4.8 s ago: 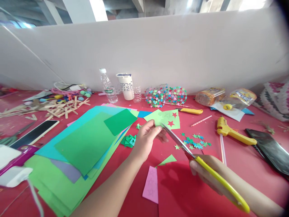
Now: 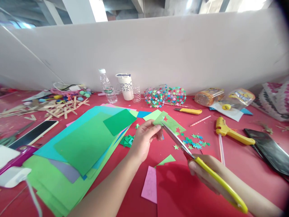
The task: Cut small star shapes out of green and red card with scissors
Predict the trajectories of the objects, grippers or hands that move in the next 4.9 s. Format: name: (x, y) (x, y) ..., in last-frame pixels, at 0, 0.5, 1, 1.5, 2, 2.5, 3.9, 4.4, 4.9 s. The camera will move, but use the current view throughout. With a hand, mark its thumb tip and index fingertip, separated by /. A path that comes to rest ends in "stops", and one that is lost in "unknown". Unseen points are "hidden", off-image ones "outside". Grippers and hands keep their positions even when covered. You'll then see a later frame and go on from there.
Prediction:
light green card with star cutouts: (169, 124) (168, 126) (167, 126) (167, 126) (171, 123) (171, 126) (170, 120) (169, 123) (164, 120)
right hand: (186, 159)/(195, 175) (184, 160)/(196, 176) (181, 162)/(197, 174) (182, 160)/(197, 175) (189, 162)/(193, 180) (189, 162)/(195, 177) (186, 159)/(195, 176) (187, 158)/(196, 175) (180, 160)/(193, 174)

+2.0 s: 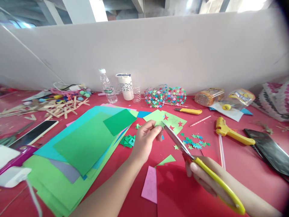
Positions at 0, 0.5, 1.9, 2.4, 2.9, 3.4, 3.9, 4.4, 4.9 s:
light green card with star cutouts: (171, 123) (171, 126) (170, 121) (169, 124) (164, 121) (165, 127) stops
left hand: (161, 126)/(162, 133) (160, 127)/(159, 135) (162, 128)/(163, 136) (159, 127)/(159, 133) (159, 124)/(158, 127) stops
right hand: (190, 162)/(193, 180) (189, 162)/(195, 177) (186, 159)/(195, 176) (187, 158)/(196, 175) (180, 160)/(193, 174) (186, 169)/(199, 179) (189, 162)/(196, 180) stops

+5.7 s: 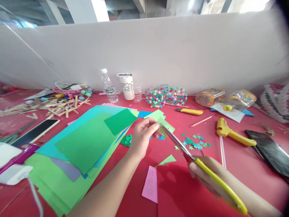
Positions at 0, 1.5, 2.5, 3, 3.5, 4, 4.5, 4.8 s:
light green card with star cutouts: (165, 127) (170, 126) (167, 127) (162, 123) (162, 121) stops
left hand: (159, 125)/(158, 128) (164, 128)/(162, 132) (162, 130)/(161, 134) (160, 125)/(160, 127) stops

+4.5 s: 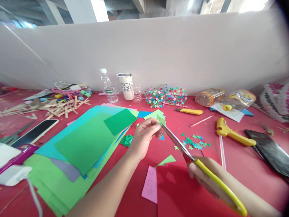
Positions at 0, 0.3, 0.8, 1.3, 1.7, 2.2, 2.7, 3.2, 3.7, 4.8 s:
yellow and red handled scissors: (195, 160) (195, 161) (195, 159) (195, 160) (195, 160) (195, 159) (195, 159) (194, 161) (194, 161) (202, 145)
light green card with star cutouts: (162, 122) (162, 121) (161, 120) (159, 119) (159, 121) (160, 122) (164, 127) (164, 130) (164, 130) (179, 150)
left hand: (161, 126)/(160, 128) (160, 126)/(160, 128) (161, 125)/(161, 129) (159, 127)/(159, 130) (159, 127)/(159, 129) (160, 126)/(159, 129) (159, 124)/(159, 128) (160, 125)/(160, 127) (160, 125)/(160, 128) (180, 140)/(177, 143)
right hand: (188, 162)/(197, 179) (189, 161)/(195, 180) (188, 160)/(197, 177) (184, 161)/(199, 176) (185, 161)/(199, 175) (186, 160)/(199, 175) (191, 161)/(196, 177) (190, 168)/(197, 182) (188, 164)/(196, 180) (186, 153)/(195, 164)

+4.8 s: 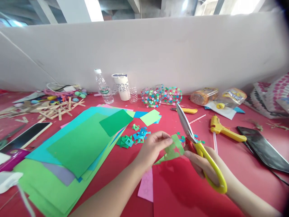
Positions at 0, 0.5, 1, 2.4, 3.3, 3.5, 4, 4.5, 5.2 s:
yellow and red handled scissors: (196, 143) (199, 141) (203, 140) (190, 151) (189, 157) stops
light green card with star cutouts: (174, 148) (183, 143) (180, 146) (151, 115) (156, 117) stops
left hand: (174, 139)/(172, 142) (168, 145)/(171, 150) (169, 138)/(169, 147) (153, 123)/(153, 128) (157, 126)/(158, 129) (158, 126)/(159, 129) (159, 127)/(160, 131) stops

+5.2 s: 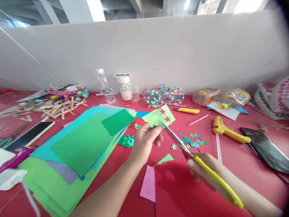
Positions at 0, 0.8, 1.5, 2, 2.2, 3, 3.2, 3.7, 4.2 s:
left hand: (162, 127)/(162, 131) (160, 127)/(157, 127) (163, 127)/(159, 129) (165, 128)/(162, 131) (165, 127)/(161, 130) (158, 123)/(158, 125) (164, 127)/(164, 130) (160, 125)/(156, 125) (159, 124)/(158, 128)
right hand: (182, 158)/(195, 173) (189, 161)/(191, 175) (184, 160)/(185, 180) (181, 160)/(187, 180) (184, 159)/(190, 180) (179, 160)/(191, 176) (178, 161)/(191, 176) (175, 162)/(190, 174) (181, 163)/(193, 176)

